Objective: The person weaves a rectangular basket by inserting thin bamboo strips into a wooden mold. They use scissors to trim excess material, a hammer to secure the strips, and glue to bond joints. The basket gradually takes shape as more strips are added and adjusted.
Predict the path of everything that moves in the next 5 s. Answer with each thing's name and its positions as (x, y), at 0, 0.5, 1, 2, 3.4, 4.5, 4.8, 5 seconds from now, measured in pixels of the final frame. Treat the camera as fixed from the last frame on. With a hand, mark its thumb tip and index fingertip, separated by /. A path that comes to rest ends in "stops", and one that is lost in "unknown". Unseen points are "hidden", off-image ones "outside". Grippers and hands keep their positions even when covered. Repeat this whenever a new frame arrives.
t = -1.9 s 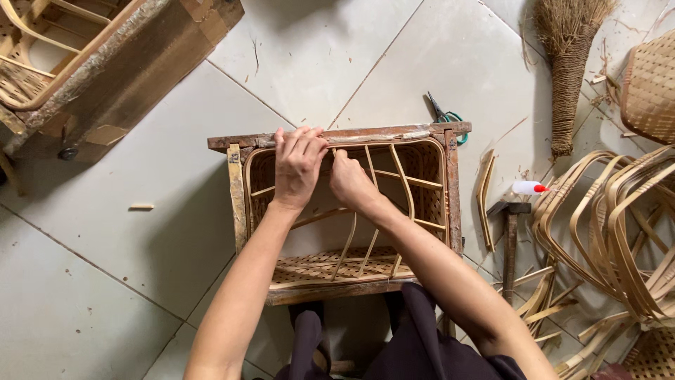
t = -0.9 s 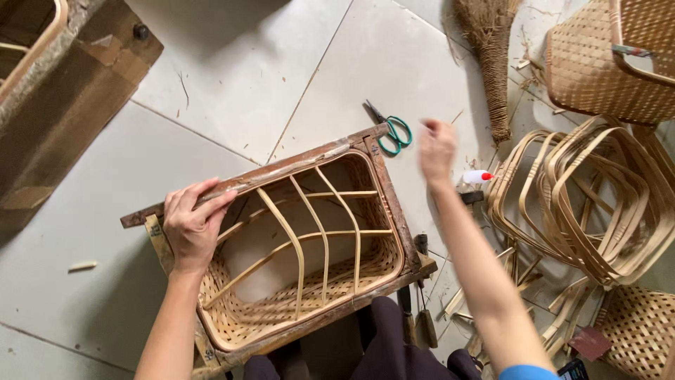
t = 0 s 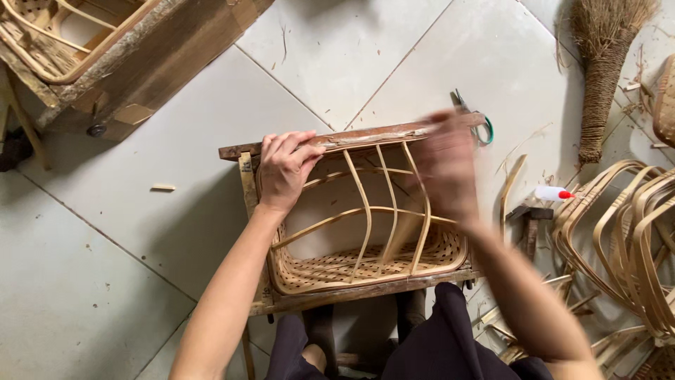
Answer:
wooden mold with woven basket: (359, 213) (362, 212) (364, 213) (354, 223) (372, 196) (362, 210) (356, 220) (359, 220)
thin bamboo strip: (406, 220) (338, 232) (345, 232) (344, 215) stops
hammer with wooden handle: (530, 241) (530, 241) (530, 241) (530, 241) (306, 176) (441, 167) (497, 172) (510, 183)
left hand: (319, 156)/(319, 150) (319, 154)/(320, 148) (319, 154)/(316, 152) (272, 168)/(279, 158) (287, 249)/(259, 215) (295, 172)/(318, 140) (289, 171)/(312, 142) (278, 196)/(269, 166)
right hand: (436, 146)/(427, 130) (330, 157)/(328, 158) (324, 168)/(330, 170) (444, 163)/(442, 149) (315, 177)/(302, 152) (443, 181)/(444, 148) (488, 188)/(499, 157) (493, 199)/(506, 171)

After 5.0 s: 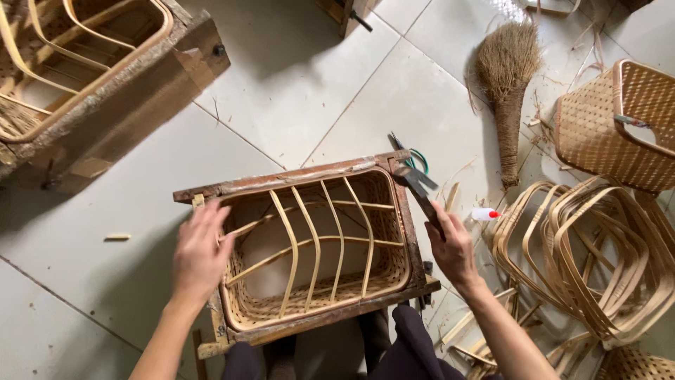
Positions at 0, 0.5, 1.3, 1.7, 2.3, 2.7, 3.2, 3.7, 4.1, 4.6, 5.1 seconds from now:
wooden mold with woven basket: (311, 251) (311, 246) (322, 238) (326, 232) (326, 232) (323, 233) (320, 238) (313, 252) (307, 259) (301, 224) (303, 239)
hammer with wooden handle: (427, 206) (454, 268) (372, 328) (329, 313) (276, 274) (277, 274) (291, 209) (454, 194) (440, 212) stops
left hand: (233, 234)/(225, 207) (240, 320)/(211, 285) (236, 303)/(213, 280) (217, 293)/(216, 277) (231, 292)/(217, 271) (236, 293)/(215, 269) (235, 297)/(216, 274) (211, 262)/(209, 243) (214, 270)/(202, 247) (173, 274)/(170, 265) (203, 263)/(190, 252)
right hand: (426, 223)/(432, 198) (453, 284)/(459, 261) (394, 329)/(379, 309) (357, 318)/(326, 300) (293, 281)/(271, 257) (289, 279)/(271, 255) (308, 219)/(294, 197) (443, 199)/(457, 192) (410, 209)/(410, 206) (434, 221)/(434, 206) (398, 227)/(401, 209)

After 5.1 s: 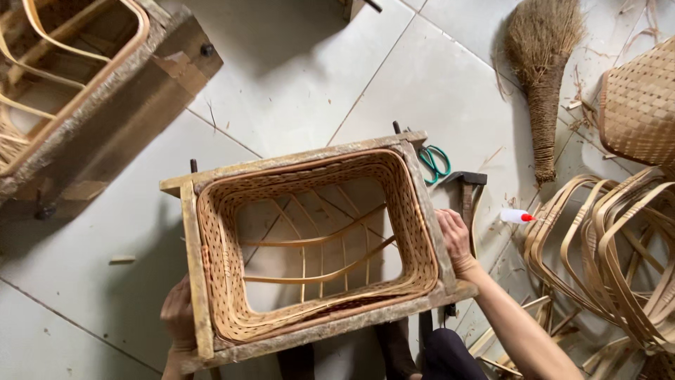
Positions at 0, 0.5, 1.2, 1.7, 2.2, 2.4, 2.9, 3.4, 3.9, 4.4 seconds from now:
wooden mold with woven basket: (316, 248) (314, 261) (312, 264) (320, 258) (326, 250) (326, 247) (325, 241) (324, 236) (329, 244) (318, 257)
hammer with wooden handle: (467, 211) (467, 215) (519, 272) (408, 318) (343, 322) (318, 320) (280, 260) (270, 226) (461, 218) (474, 224)
left hand: (214, 280)/(199, 270) (206, 263)/(193, 250) (214, 266)/(196, 250) (217, 265)/(201, 252) (218, 253)/(198, 244) (215, 253)/(201, 236) (218, 251)/(201, 237) (217, 246)/(200, 235) (217, 246)/(212, 243) (189, 260)/(196, 247)
right hand: (420, 233)/(423, 212) (457, 203)/(478, 192) (638, 280)/(613, 289) (399, 325)/(402, 325) (321, 323)/(334, 318) (292, 328)/(304, 328) (247, 257)/(253, 259) (242, 209)/(243, 208) (479, 200)/(482, 196) (463, 209)/(472, 204)

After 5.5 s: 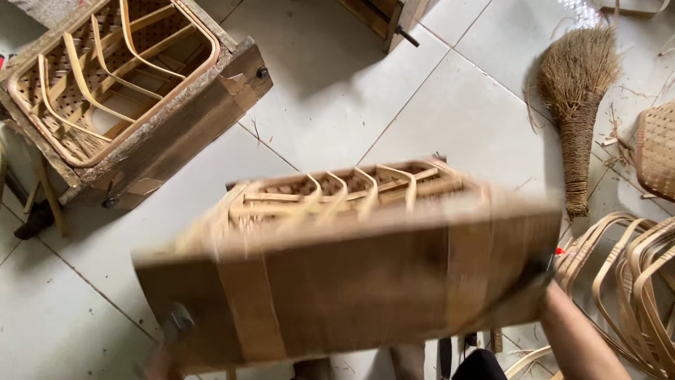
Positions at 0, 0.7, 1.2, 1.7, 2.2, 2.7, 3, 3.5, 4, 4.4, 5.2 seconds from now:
wooden mold with woven basket: (353, 264) (343, 271) (341, 270) (345, 258) (350, 256) (356, 253) (356, 255) (357, 254) (347, 261) (316, 270) (325, 272)
thin bamboo strip: (317, 190) (317, 190) (317, 190) (317, 190) (328, 261) (330, 273) stops
white glue bottle with red cap: (558, 251) (558, 251) (558, 251) (558, 251) (558, 251) (558, 251) (558, 251) (558, 251) (558, 251) (550, 259) (473, 261)
left hand: (219, 271)/(210, 257) (206, 240)/(208, 228) (332, 227)/(341, 198) (324, 316)/(319, 302) (357, 332)/(325, 284) (309, 321)/(309, 286) (266, 320)/(244, 305) (264, 313)/(247, 305) (250, 269)/(241, 270) (236, 269)/(224, 266) (239, 278)/(228, 275)
right hand: (492, 231)/(490, 212) (446, 250)/(445, 231) (471, 282)/(471, 269) (476, 299)/(477, 287) (458, 300)/(463, 283) (464, 294)/(468, 281) (470, 288)/(469, 282) (466, 286)/(466, 281) (501, 289)/(500, 283) (541, 256)/(576, 254) (462, 268)/(482, 244)

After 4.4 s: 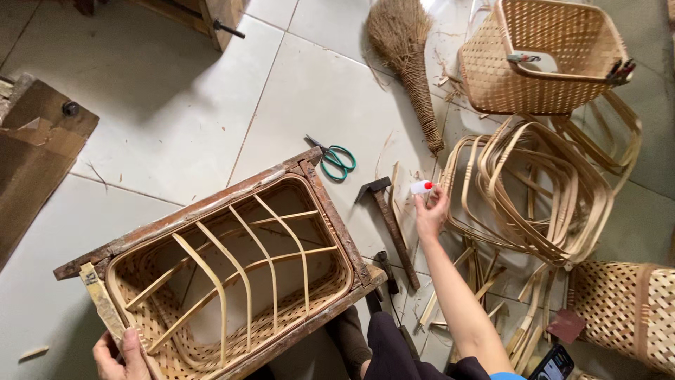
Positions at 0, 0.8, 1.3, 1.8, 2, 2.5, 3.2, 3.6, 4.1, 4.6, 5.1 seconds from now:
wooden mold with woven basket: (227, 283) (239, 280) stops
white glue bottle with red cap: (421, 188) (353, 214) (339, 211) (340, 211) (342, 214) (351, 226) (356, 235) (361, 244) (372, 256) (376, 265) (386, 282)
left hand: (128, 321)/(114, 324) (135, 329)/(125, 332) stops
right hand: (415, 188)/(438, 176) (347, 223)/(356, 197) (333, 218)/(339, 194) (334, 217)/(340, 193) (335, 219)/(342, 196) (345, 232)/(351, 212) (349, 241)/(355, 218) (354, 250)/(361, 226) (364, 262)/(372, 239) (367, 273)/(375, 248) (385, 288)/(385, 265)

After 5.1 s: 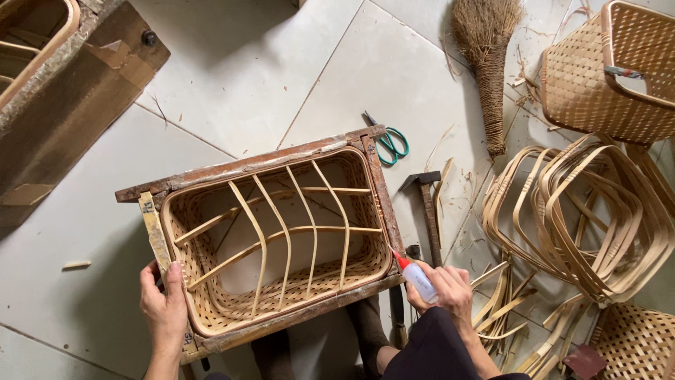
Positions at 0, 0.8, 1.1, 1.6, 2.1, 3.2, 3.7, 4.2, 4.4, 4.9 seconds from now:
wooden mold with woven basket: (274, 243) (274, 243) (274, 243) (281, 239) (285, 235) (291, 231) (293, 228) (294, 226) stops
white glue bottle with red cap: (417, 279) (399, 283) (407, 281) (373, 289) (356, 292) (331, 301) (318, 304) (305, 303) (308, 302) (293, 304)
left hand: (174, 265)/(163, 266) (174, 266)/(161, 266) (174, 267)/(161, 266) (177, 264)/(169, 262) (179, 260)/(169, 259) (182, 257)/(172, 255) (184, 255)/(176, 252) (185, 253)/(175, 250) stops
right hand: (415, 284)/(420, 262) (411, 285)/(392, 271) (431, 285)/(401, 267) (388, 293)/(370, 275) (379, 291)/(352, 276) (345, 307)/(325, 286) (328, 313)/(313, 286) (322, 312)/(296, 289) (327, 307)/(300, 287) (306, 311)/(283, 288)

